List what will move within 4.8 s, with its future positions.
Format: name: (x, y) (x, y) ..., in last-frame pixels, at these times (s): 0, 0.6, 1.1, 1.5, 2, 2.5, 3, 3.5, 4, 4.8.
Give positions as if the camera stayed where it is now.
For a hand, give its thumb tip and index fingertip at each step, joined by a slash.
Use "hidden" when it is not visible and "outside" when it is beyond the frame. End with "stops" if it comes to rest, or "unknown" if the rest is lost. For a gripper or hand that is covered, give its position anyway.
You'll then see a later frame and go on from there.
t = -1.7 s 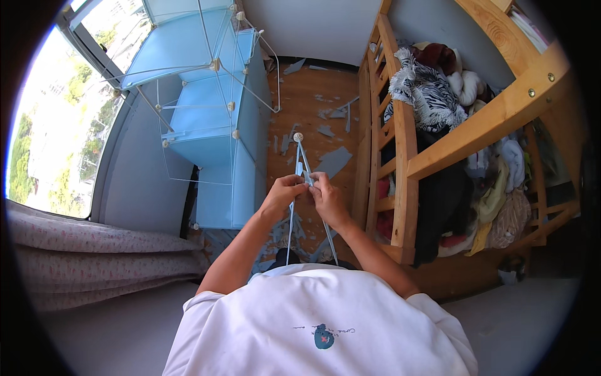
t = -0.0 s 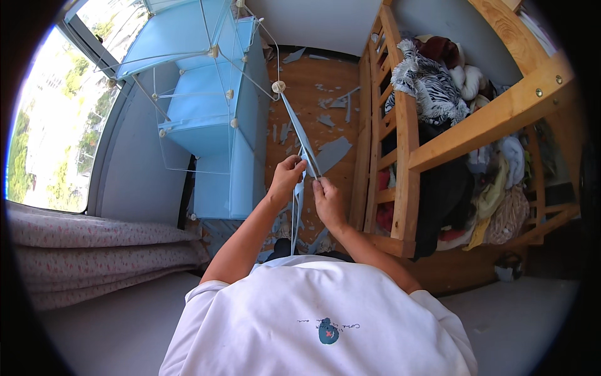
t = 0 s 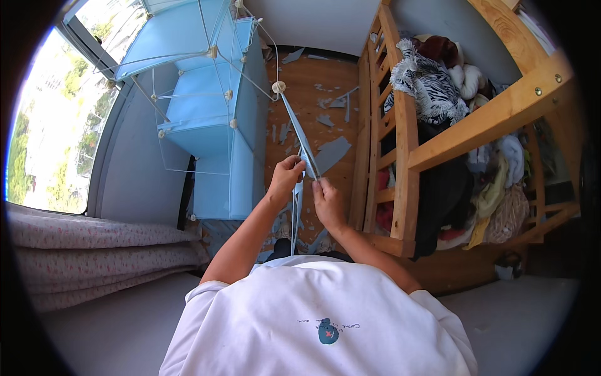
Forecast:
wire-frame panel with half blue sheet: (303, 150) (299, 158) (314, 166) (312, 171) (307, 159) (307, 144) (313, 157) (324, 156) (306, 168) (292, 149)
wire-frame panel with tattered blue sheet: (298, 199) (285, 194) (295, 197) (289, 205) (278, 198) (283, 194) (307, 203) (294, 207) (286, 211) (252, 198)
left hand: (305, 160)/(307, 166) (301, 166)/(303, 168) (311, 183)/(311, 184) (318, 188)/(319, 191) (322, 184)/(323, 190) (317, 171)/(319, 176) (290, 139)/(290, 138) (280, 139)/(287, 143) (257, 140)/(265, 147) (208, 133)/(217, 133)
right hand: (315, 183)/(314, 188) (311, 189)/(312, 190) (312, 151)/(312, 158) (308, 163)/(313, 162) (313, 151)/(318, 158) (318, 143)/(321, 151) (295, 177)/(299, 159) (311, 150)/(327, 129) (292, 186)/(298, 146) (360, 161)/(368, 153)

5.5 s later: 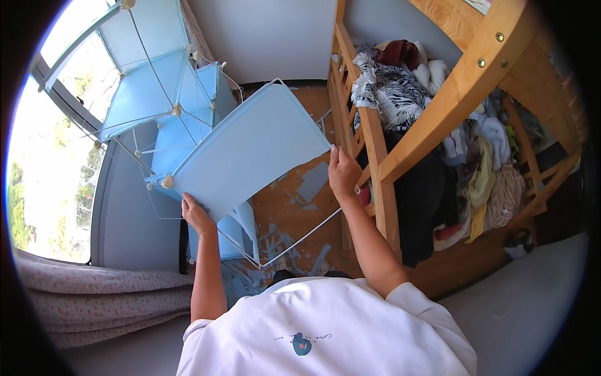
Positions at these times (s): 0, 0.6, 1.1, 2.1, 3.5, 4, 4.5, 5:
wire-frame panel with half blue sheet: (263, 169) (280, 169) (267, 182) (267, 170) (272, 185) (271, 185) (275, 183) (276, 177)
wire-frame panel with tattered blue sheet: (239, 230) (230, 230) (266, 228) (278, 216) (281, 231) (275, 218) (278, 228) (285, 231)
left hand: (185, 193)/(195, 191) (207, 195)/(214, 199) (258, 165)/(266, 178) (263, 159)/(268, 166) (281, 189)/(277, 186) (268, 179)/(268, 181) (283, 185)/(286, 190) (295, 191)/(296, 195)
right hand: (333, 149)/(337, 157) (312, 157)/(314, 157) (278, 183)/(288, 183) (283, 178)/(290, 179) (287, 195)/(282, 184) (288, 205)/(285, 196) (306, 203)/(300, 208) (301, 203)/(300, 207)

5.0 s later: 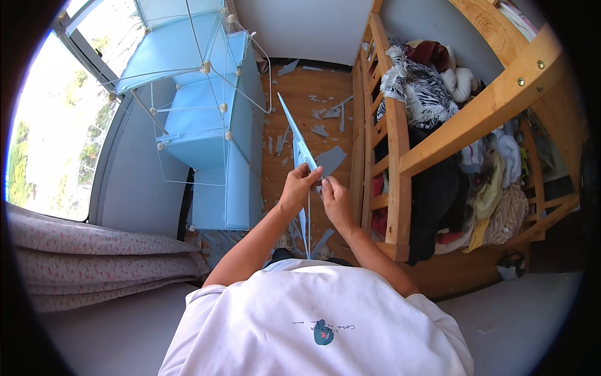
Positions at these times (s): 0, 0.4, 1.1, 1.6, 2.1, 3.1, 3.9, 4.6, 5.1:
wire-frame panel with half blue sheet: (303, 150) (330, 145) (337, 152) (339, 162) (328, 153) (303, 135) (355, 162) (311, 136) (305, 147)
wire-frame panel with tattered blue sheet: (303, 207) (304, 182) (307, 171) (313, 160) (285, 171) (256, 177) (223, 184) (264, 173) (261, 176)
left hand: (321, 168)/(320, 172) (322, 169)/(313, 177) (276, 141)/(281, 142) (284, 198)/(283, 192) (222, 209)/(225, 204) (227, 165)/(230, 172) (135, 213)/(147, 224) (220, 215)/(220, 220) (223, 225)/(219, 216)
right hand: (325, 181)/(322, 184) (320, 185)/(324, 187) (339, 160)/(340, 156) (320, 127)/(326, 135) (313, 138)/(319, 144) (303, 134)/(301, 137) (344, 124)/(346, 127) (294, 130)/(306, 127) (300, 130)/(306, 134)

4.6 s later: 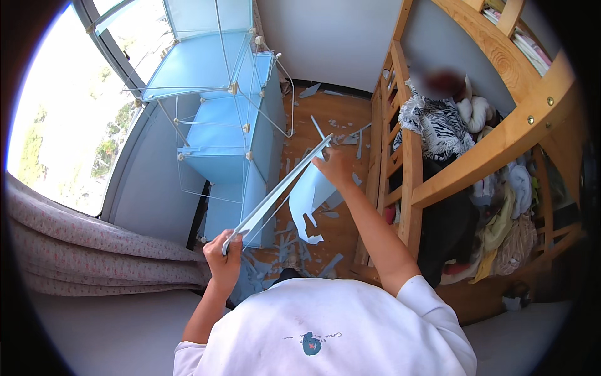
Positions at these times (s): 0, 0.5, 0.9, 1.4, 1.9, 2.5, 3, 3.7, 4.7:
wire-frame panel with half blue sheet: (329, 164) (323, 174) (335, 161) (312, 182) (309, 202) (277, 199) (286, 195) (299, 199) (350, 177)
wire-frame panel with tattered blue sheet: (282, 197) (279, 200) (278, 202) (269, 223) (262, 247) (277, 239) (271, 236) (285, 237) (280, 241)
left hand: (238, 234)/(237, 238) (238, 242)/(235, 233) (232, 252)/(225, 233) (226, 257)/(222, 240) (284, 202)/(274, 202) (275, 205)/(267, 210) (281, 202)/(278, 197) (277, 212)/(277, 208) (264, 228)/(263, 225)
right hand: (314, 158)/(325, 155) (319, 157)/(324, 162) (316, 161)/(321, 163) (306, 194)/(305, 188) (292, 208)/(294, 208) (293, 206)/(290, 202) (296, 199)/(298, 199) (326, 191)/(321, 187) (399, 162)/(391, 152)

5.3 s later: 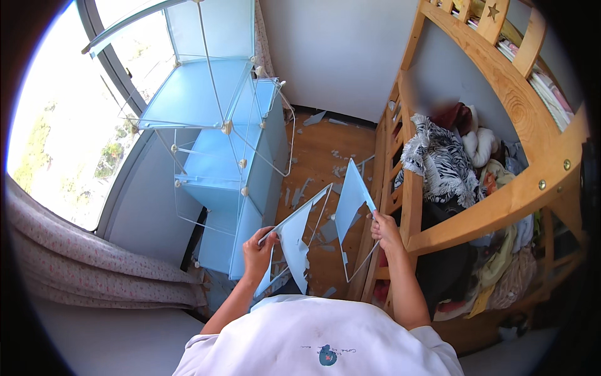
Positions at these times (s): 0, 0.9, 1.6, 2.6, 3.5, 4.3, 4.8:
wire-frame panel with half blue sheet: (357, 214) (368, 111) (348, 63) (272, 32) (254, 64) (248, 90) (245, 109)
wire-frame panel with tattered blue sheet: (294, 240) (326, 144) (328, 96) (299, 73) (298, 74) (314, 71) (326, 80)
left hand: (275, 234)/(274, 231) (316, 138)/(314, 137) (322, 95)/(319, 94) (300, 75)/(296, 76) (301, 76)/(297, 78) (323, 71)/(320, 74) (336, 80)/(334, 84)
right hand: (376, 210)/(370, 219) (385, 134)/(381, 143) (375, 85)/(375, 90) (296, 30)/(295, 34) (276, 48)/(276, 49) (258, 74)/(258, 74) (267, 96)/(268, 98)

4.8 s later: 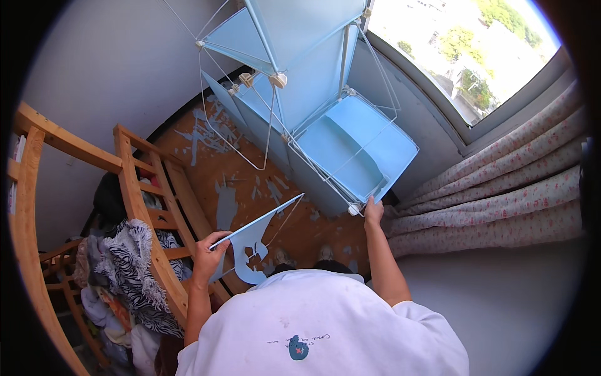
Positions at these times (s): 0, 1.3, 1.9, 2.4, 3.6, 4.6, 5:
wire-frame panel with half blue sheet: (355, 152) (345, 156) stops
wire-frame panel with tattered blue sheet: (255, 240) (235, 233) (237, 207) (231, 235) (231, 234) (239, 252) (236, 248)
left hand: (229, 242)/(231, 236) (208, 234)/(209, 231) (229, 234)/(226, 229) (233, 244)/(228, 240) (236, 248)/(231, 243) (223, 242)/(224, 238) (218, 232)/(220, 231)
right hand: (367, 196)/(369, 200) (376, 199)/(381, 193) (238, 232)/(243, 205) (239, 237)/(241, 234) (241, 241)/(236, 233) (231, 234)/(235, 232) (234, 234)/(231, 218)

